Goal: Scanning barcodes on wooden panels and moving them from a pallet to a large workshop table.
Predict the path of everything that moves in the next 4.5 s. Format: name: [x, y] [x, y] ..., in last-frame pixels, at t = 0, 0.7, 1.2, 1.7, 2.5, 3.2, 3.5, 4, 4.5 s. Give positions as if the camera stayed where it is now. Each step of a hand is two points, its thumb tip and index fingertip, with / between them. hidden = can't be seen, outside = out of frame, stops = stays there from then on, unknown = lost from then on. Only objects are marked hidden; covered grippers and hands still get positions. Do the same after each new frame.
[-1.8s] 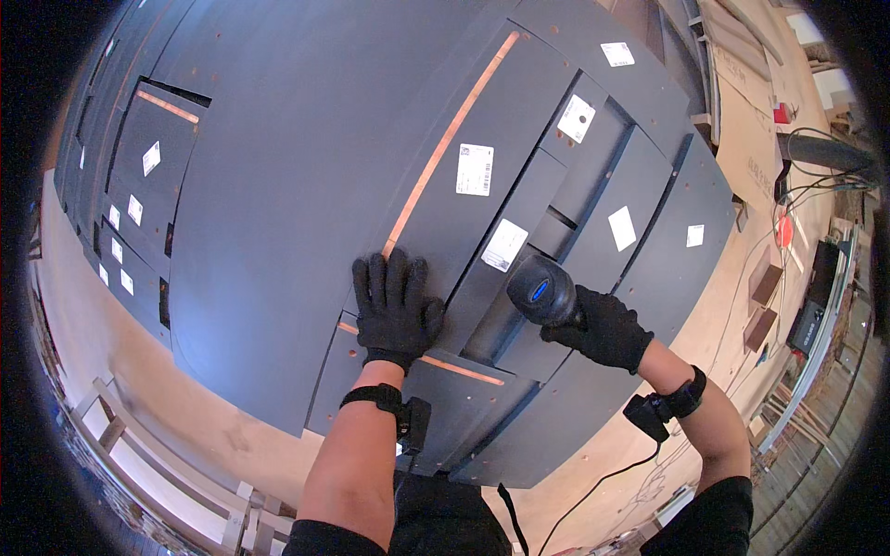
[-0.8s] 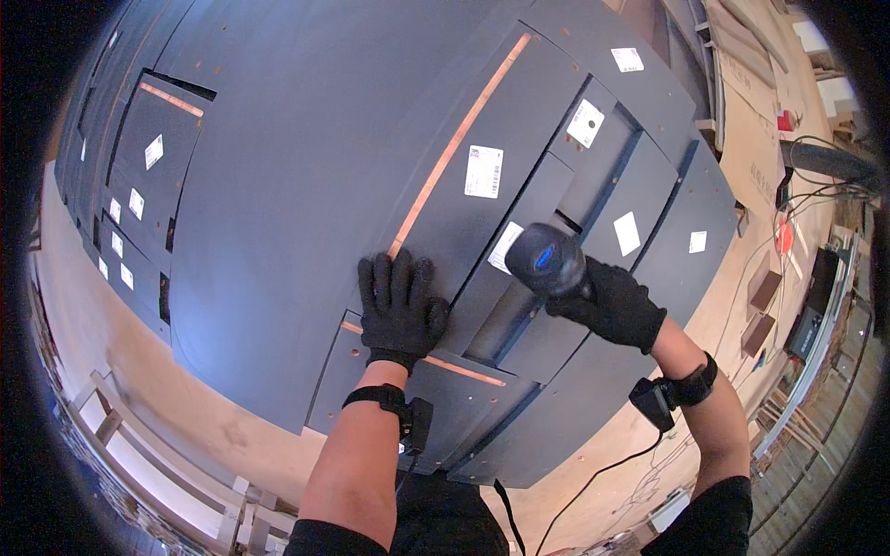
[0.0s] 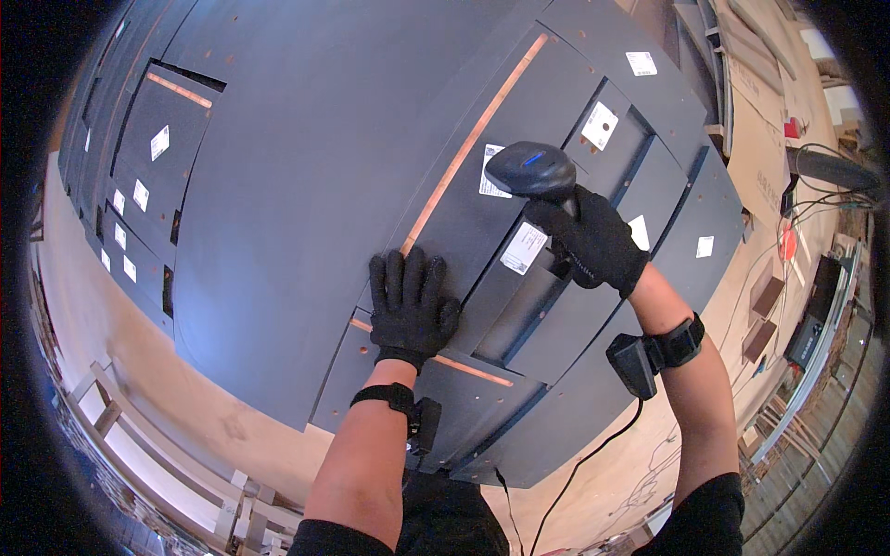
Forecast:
black handheld barcode scanner: [540, 181] [537, 252] [433, 473] [419, 472] [425, 482] [287, 394] [297, 401] [318, 417] [238, 513]
large gray grooved panel: [313, 181] [313, 181] [313, 181] [313, 181] [313, 181] [306, 169] [314, 170] [313, 175] [270, 206]
left hand: [448, 301]/[436, 262] [451, 298]/[442, 260] [298, 399]/[281, 379] [350, 413]/[332, 384] [354, 376]/[346, 357] [221, 331]/[192, 287] [220, 339]/[194, 294] [204, 365]/[197, 338] [236, 389]/[242, 346]
right hand: [528, 213]/[536, 208] [518, 286]/[527, 277] [427, 498]/[439, 479] [415, 497]/[432, 480] [408, 504]/[423, 490] [269, 404]/[319, 402] [278, 410]/[317, 405] [298, 426]/[310, 415] [264, 513]/[290, 509]

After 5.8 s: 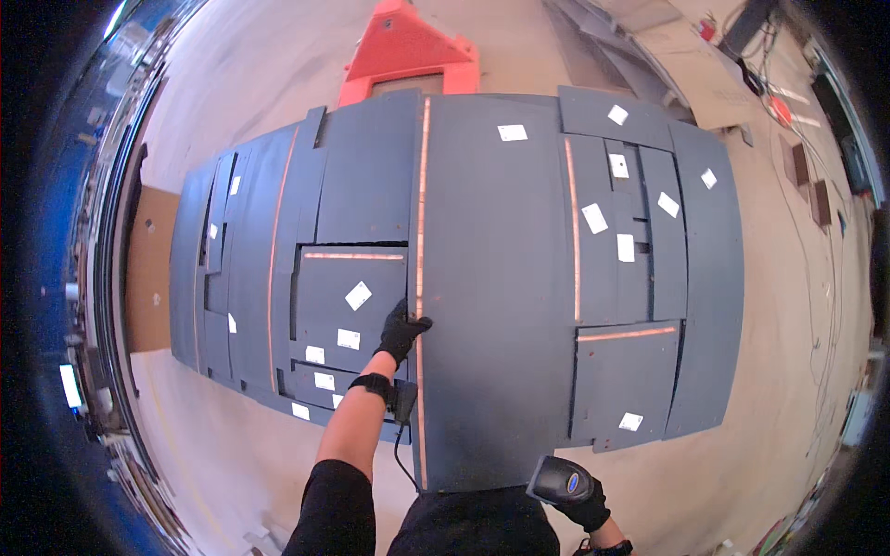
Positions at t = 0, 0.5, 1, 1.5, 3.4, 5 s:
black handheld barcode scanner: [562, 482] [569, 276] [520, 136] [531, 197] [319, 429] [344, 407]
large gray grooved panel: [496, 278] [476, 252] [313, 280] stops
left hand: [437, 322]/[413, 297] [464, 317]/[455, 295] [464, 322]/[456, 302] [465, 323]/[458, 301] [314, 420]/[319, 415] [313, 403]/[327, 409]
right hand: [544, 500]/[553, 470] [561, 294]/[559, 282] [505, 138]/[520, 146] [502, 175]/[510, 177] [310, 438]/[322, 438] [329, 419]/[342, 420]

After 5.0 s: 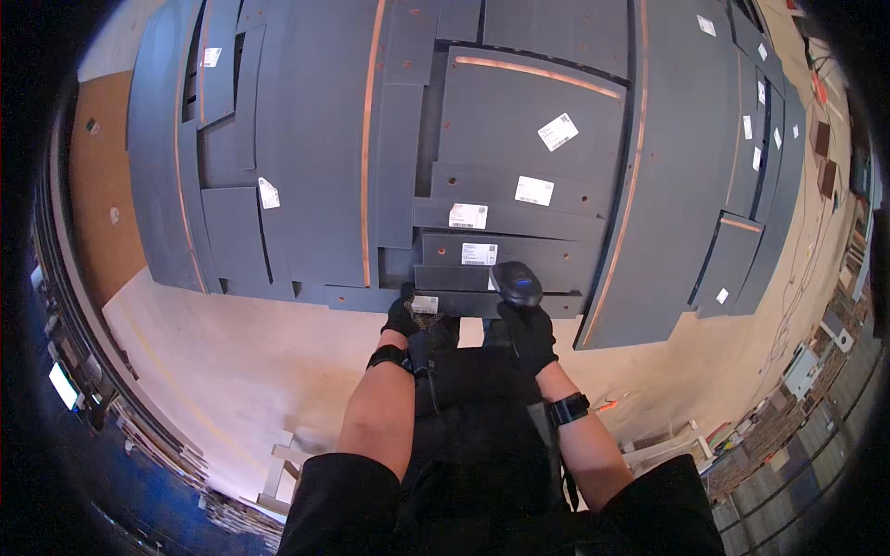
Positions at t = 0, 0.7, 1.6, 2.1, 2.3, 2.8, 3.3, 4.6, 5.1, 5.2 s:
black handheld barcode scanner: [516, 288] [516, 280] [495, 242] [499, 244] [506, 244] [499, 245] [511, 244] [502, 243] stops
left hand: [408, 283]/[425, 285] [427, 303]/[426, 295] [398, 296]/[410, 297] [410, 297]/[419, 296] [411, 290]/[428, 292] [403, 288]/[423, 292] [415, 285]/[431, 290] [409, 288]/[426, 288] stops
right hand: [500, 310]/[508, 306] [498, 301]/[506, 298] [476, 261]/[486, 266] [479, 261]/[490, 270] [488, 261]/[496, 266] [480, 261]/[488, 266] [492, 263]/[503, 267] [482, 262]/[492, 269] [481, 258]/[496, 266] [483, 254]/[496, 263]

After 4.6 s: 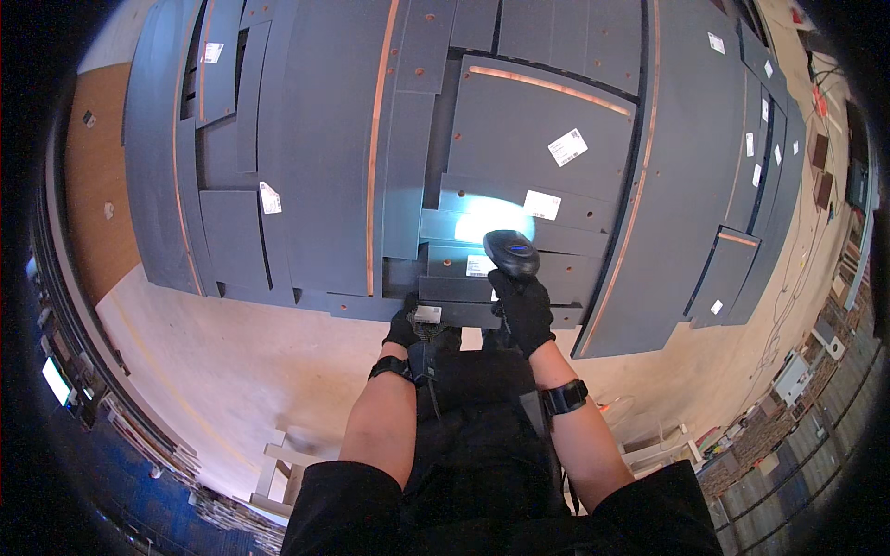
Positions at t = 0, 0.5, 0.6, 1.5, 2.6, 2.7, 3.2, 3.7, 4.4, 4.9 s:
black handheld barcode scanner: [512, 257] [512, 254] [513, 251] [571, 239] [617, 167] [618, 166] [624, 163] [660, 155] [673, 164] [674, 168]
narrow gray labeled slat: [537, 236] [537, 236] [537, 236] [537, 236] [534, 236] [535, 235] [543, 281] [623, 302] [649, 297] [649, 297]
wide gray labeled board: [615, 42] [615, 42] [615, 42] [615, 42] [615, 42] [615, 42] [615, 42] [615, 42] [642, 5] [636, 4]
left hand: [414, 294]/[430, 295] [409, 294]/[426, 296] [410, 295]/[426, 297] [440, 236]/[428, 206] [436, 245]/[443, 219] [432, 245]/[441, 219] [455, 318]/[451, 291] [577, 304]/[582, 293] [627, 71]/[604, 34] [630, 68]/[606, 25]
right hand: [491, 276]/[500, 282] [491, 272]/[505, 279] [493, 268]/[504, 276] [552, 247]/[553, 250] [601, 175]/[604, 182] [602, 175]/[605, 185] [610, 173]/[610, 180] [651, 164]/[643, 171] [669, 171]/[661, 172] [662, 174]/[659, 174]

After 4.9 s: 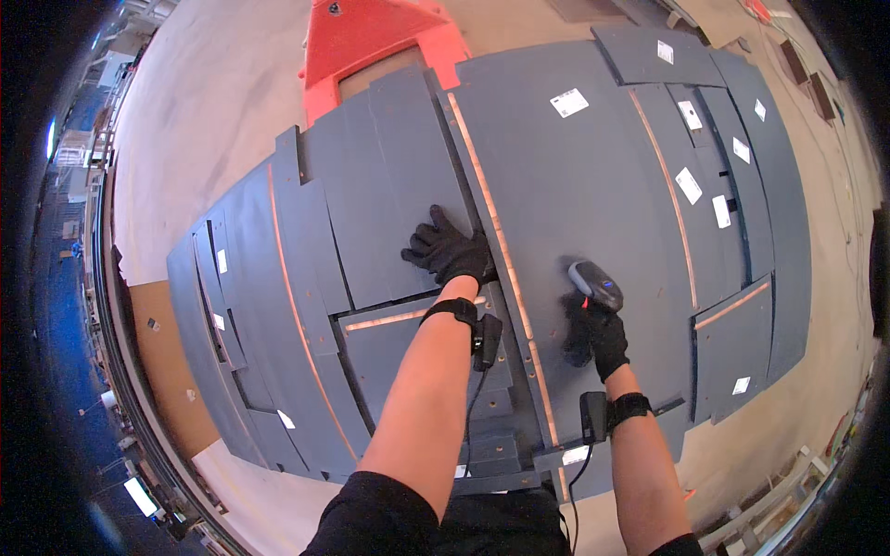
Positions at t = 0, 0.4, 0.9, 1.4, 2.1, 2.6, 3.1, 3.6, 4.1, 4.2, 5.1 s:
medium gray labeled board: [389, 183] [389, 183] [389, 183] [380, 190] [370, 179] [387, 191] stops
left hand: [478, 234]/[429, 209] [469, 232]/[417, 205] [428, 242]/[413, 212] [411, 244]/[378, 221] [408, 254]/[369, 222] [392, 257]/[375, 234] [384, 264]/[345, 231] [358, 264]/[345, 239] [349, 277]/[313, 255] [350, 276]/[314, 254] [341, 320]/[315, 285]

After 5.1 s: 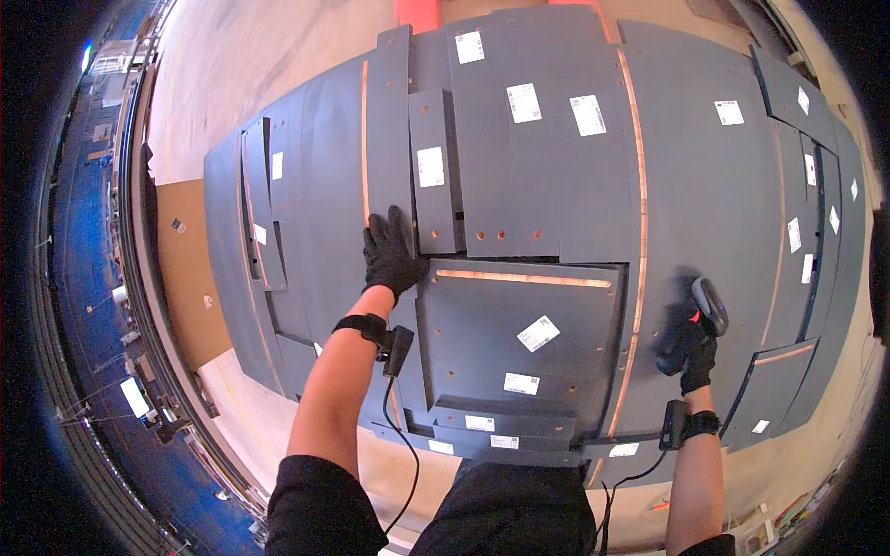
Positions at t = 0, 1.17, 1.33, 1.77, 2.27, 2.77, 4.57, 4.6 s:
black handheld barcode scanner: hidden hidden hidden hidden [708, 308] [717, 300] [617, 102] [615, 101]
small gray labeled slat: [412, 334] [412, 334] [412, 334] [408, 340] [398, 359] [415, 353] stops
left hand: [418, 256]/[397, 210] [431, 268]/[395, 243] [423, 263]/[395, 236] [425, 305]/[385, 289] [396, 318]/[390, 306] [390, 394]/[382, 382] [430, 395]/[370, 362] [430, 395]/[370, 363]

